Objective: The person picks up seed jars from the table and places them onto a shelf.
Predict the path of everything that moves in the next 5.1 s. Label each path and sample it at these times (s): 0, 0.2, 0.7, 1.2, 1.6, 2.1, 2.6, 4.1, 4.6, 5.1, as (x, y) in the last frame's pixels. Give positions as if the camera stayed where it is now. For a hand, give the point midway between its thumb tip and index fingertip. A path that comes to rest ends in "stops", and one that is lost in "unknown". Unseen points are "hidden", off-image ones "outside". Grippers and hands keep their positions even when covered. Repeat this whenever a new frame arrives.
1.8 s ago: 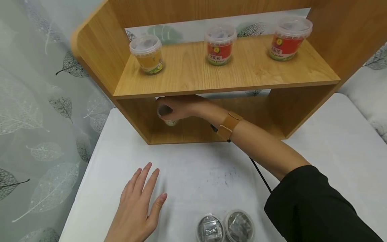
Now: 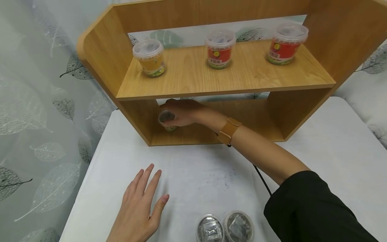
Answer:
right hand: (163, 118) (164, 118) (184, 121) (213, 129) (232, 139) (259, 160) (270, 174) (271, 181) stops

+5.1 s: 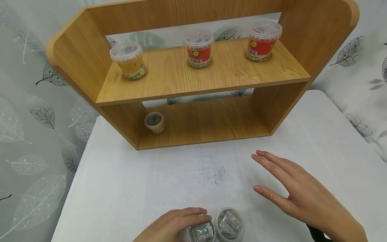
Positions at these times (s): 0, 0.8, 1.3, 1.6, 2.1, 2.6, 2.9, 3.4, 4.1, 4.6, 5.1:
seed jar with red label: (201, 230) (192, 220) (190, 188) (192, 169) (191, 140) (197, 122) (198, 112) (195, 110) (195, 116) stops
left hand: (210, 235) (198, 221) (193, 192) (194, 173) (194, 144) (200, 123) (203, 112) (199, 109) (198, 114) (199, 114) (201, 112)

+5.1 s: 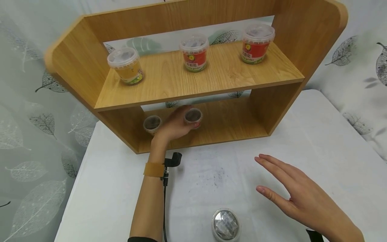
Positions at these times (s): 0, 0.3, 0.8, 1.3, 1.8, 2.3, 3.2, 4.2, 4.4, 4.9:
left hand: (198, 114) (194, 119) (182, 133) (172, 150) (167, 165) (166, 175) unknown
right hand: (259, 176) (258, 176) (260, 176) (258, 175) (258, 175) (255, 175) (245, 187) (219, 235) (219, 236) (218, 223)

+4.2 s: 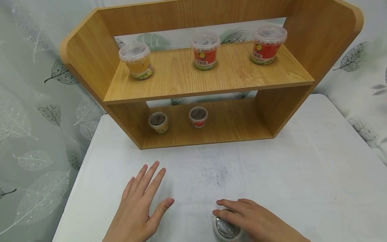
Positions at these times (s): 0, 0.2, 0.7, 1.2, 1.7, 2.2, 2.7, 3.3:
seed jar with clear lid: (227, 225) (228, 226) (229, 216) (233, 183) (241, 149) (240, 124) (239, 116) hidden
right hand: (223, 233) (222, 234) (222, 221) (229, 187) (236, 152) (237, 124) (234, 115) unknown

